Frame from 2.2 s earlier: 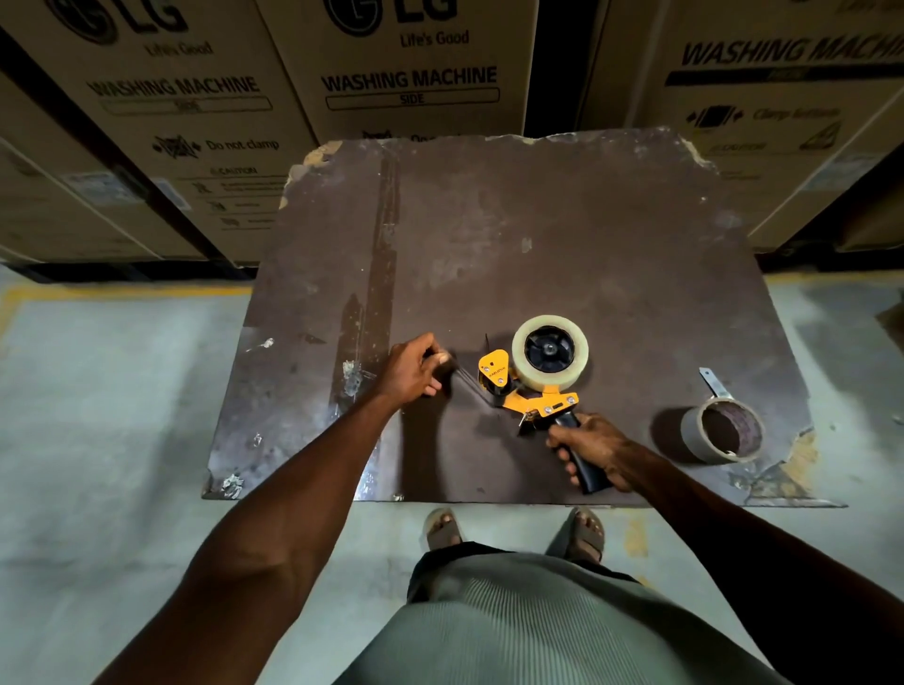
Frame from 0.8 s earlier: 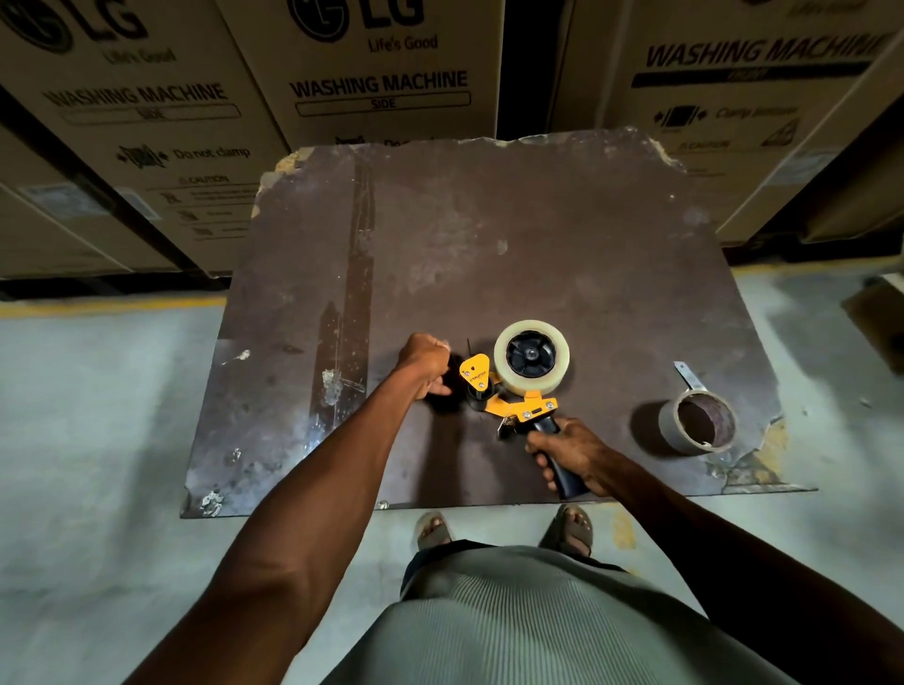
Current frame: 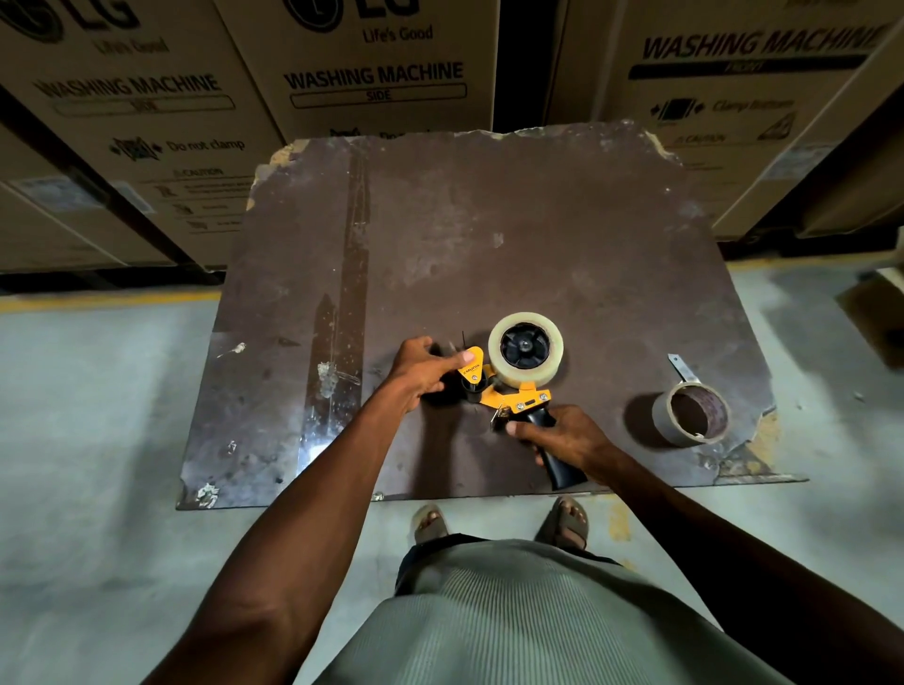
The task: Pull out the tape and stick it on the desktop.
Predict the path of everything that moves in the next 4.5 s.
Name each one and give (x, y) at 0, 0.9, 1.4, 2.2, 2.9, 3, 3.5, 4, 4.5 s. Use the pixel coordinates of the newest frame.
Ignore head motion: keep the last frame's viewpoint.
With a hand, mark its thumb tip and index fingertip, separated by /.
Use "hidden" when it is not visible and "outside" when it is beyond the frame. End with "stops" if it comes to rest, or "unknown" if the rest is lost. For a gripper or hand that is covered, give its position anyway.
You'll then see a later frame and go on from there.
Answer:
yellow tape dispenser with clear tape roll: (517, 384) (520, 381) (519, 385) (529, 384) (516, 386) (514, 391) (523, 427) (525, 442) (525, 442)
left hand: (475, 356)/(434, 344) (475, 354)/(429, 342) (473, 357)/(445, 350) (452, 328)/(445, 355) (421, 319)/(434, 346) (416, 322)/(430, 346) (432, 357)/(442, 353) (474, 433)/(473, 390) (481, 457)/(487, 409)
right hand: (509, 427)/(526, 432) (486, 412)/(491, 408) (538, 387)/(551, 384) (538, 437)/(539, 442) (542, 441)/(553, 427) (540, 445)/(551, 425) (551, 495)/(569, 476) (559, 506)/(565, 485) (556, 517)/(550, 498)

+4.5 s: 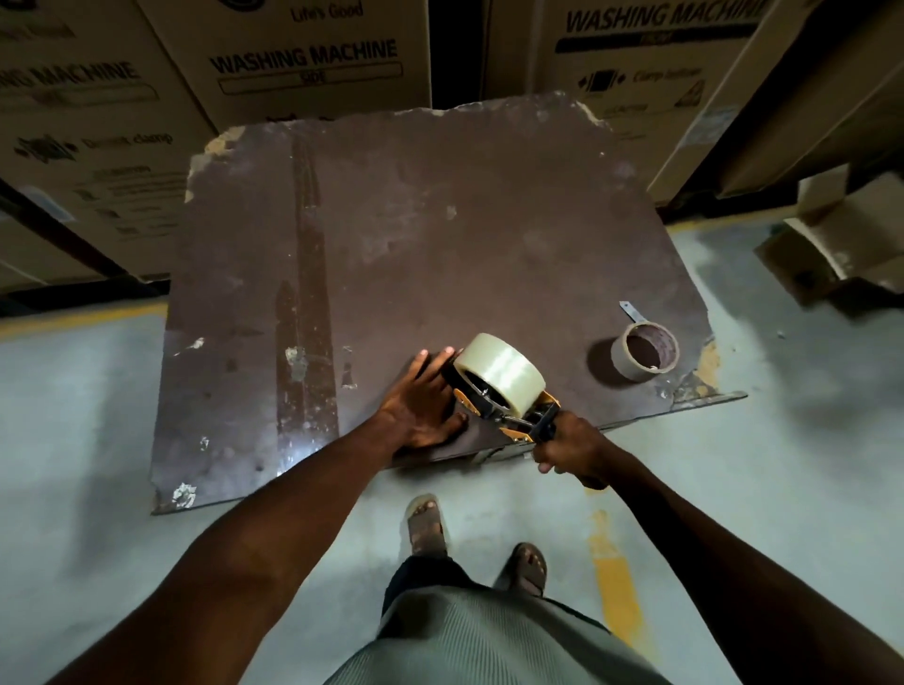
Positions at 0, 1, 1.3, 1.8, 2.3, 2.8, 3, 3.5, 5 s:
yellow tape dispenser with clear tape roll: (501, 394) (522, 410) (518, 409) (516, 403) (522, 406) (533, 416) (538, 419) (550, 429) (576, 456)
strip of clear tape: hidden hidden (457, 363) (477, 387) stops
left hand: (461, 415)/(462, 371) (461, 399)/(460, 355) (466, 414)/(464, 376) (472, 424)/(450, 379) (465, 439)/(433, 402) (447, 437)/(409, 405) stops
right hand: (537, 457)/(530, 443) (541, 456)/(548, 450) (538, 465)/(537, 449) (552, 467)/(551, 461) (572, 478)/(567, 466) (564, 472)/(583, 475) (570, 471)/(573, 470) (581, 483)/(596, 488) (604, 516)/(606, 505)

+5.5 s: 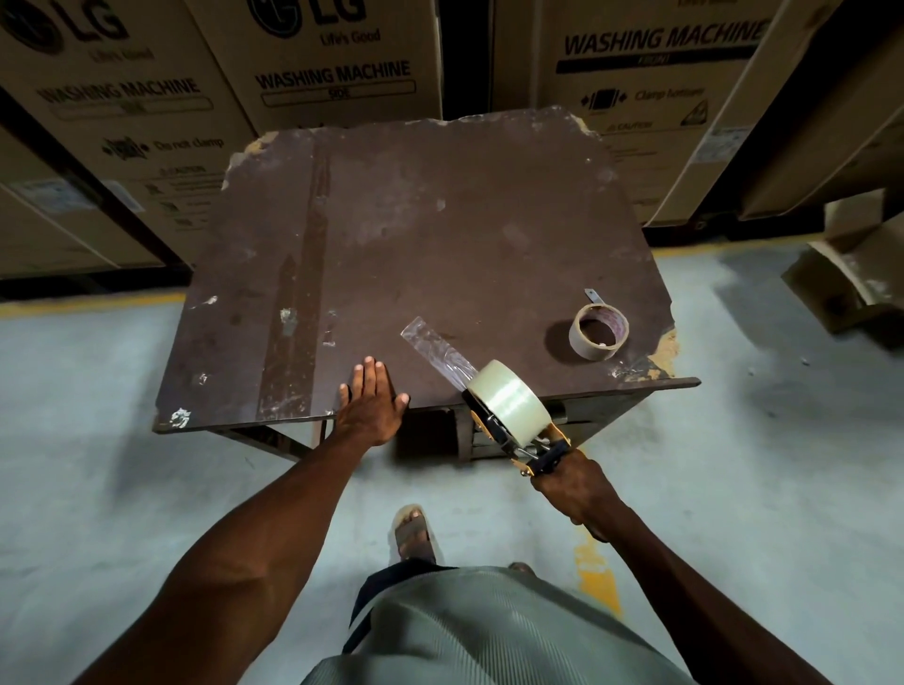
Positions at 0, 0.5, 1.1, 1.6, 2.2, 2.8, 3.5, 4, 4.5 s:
yellow tape dispenser with clear tape roll: (516, 417) (522, 428) (552, 491) (567, 487) (574, 449) (506, 312) (475, 239) stops
left hand: (403, 393)/(377, 364) (403, 393)/(377, 364) (401, 393)/(376, 363) (403, 393)/(377, 364) (403, 393)/(377, 366) (402, 392)/(376, 362) (405, 394)/(381, 384) (409, 347)/(386, 325) (434, 306)/(413, 274)
right hand: (531, 471)/(537, 452) (540, 485)/(544, 476) (572, 540)/(581, 542) (575, 545)/(580, 529) (560, 513)/(580, 514) (479, 358)/(488, 361) (454, 271)/(460, 276) (459, 275)/(470, 288) (483, 266)/(505, 275)

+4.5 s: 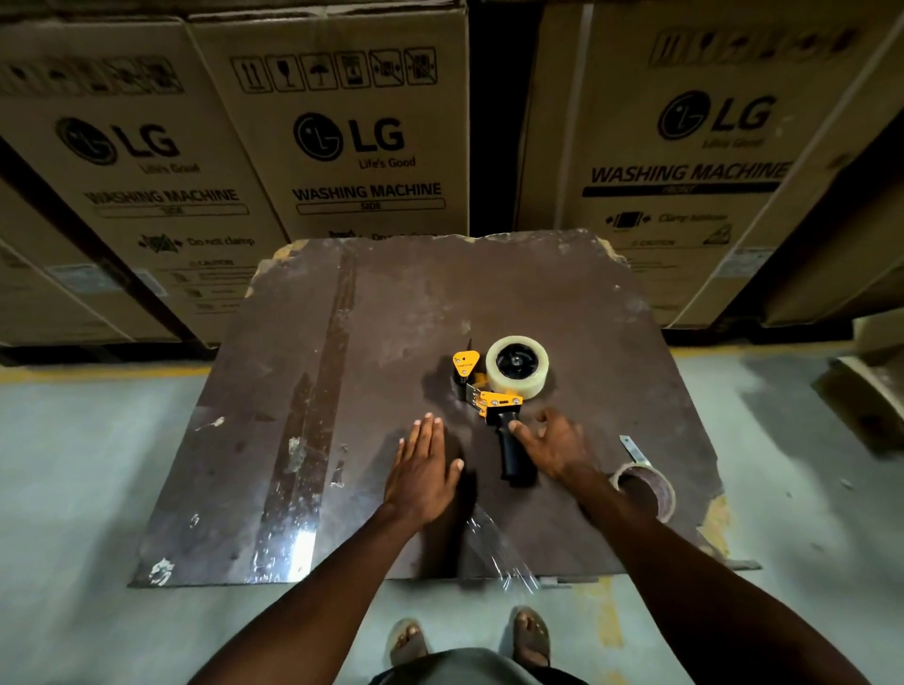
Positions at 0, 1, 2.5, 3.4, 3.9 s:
left hand: (456, 457)/(435, 416) (464, 398)/(449, 371) (450, 381)/(446, 377) (455, 390)/(453, 393) (444, 381)/(444, 377)
right hand: (512, 420)/(534, 424) (492, 442)/(511, 433) (519, 446)/(524, 440) (524, 450)/(527, 442) (520, 430)/(536, 431)

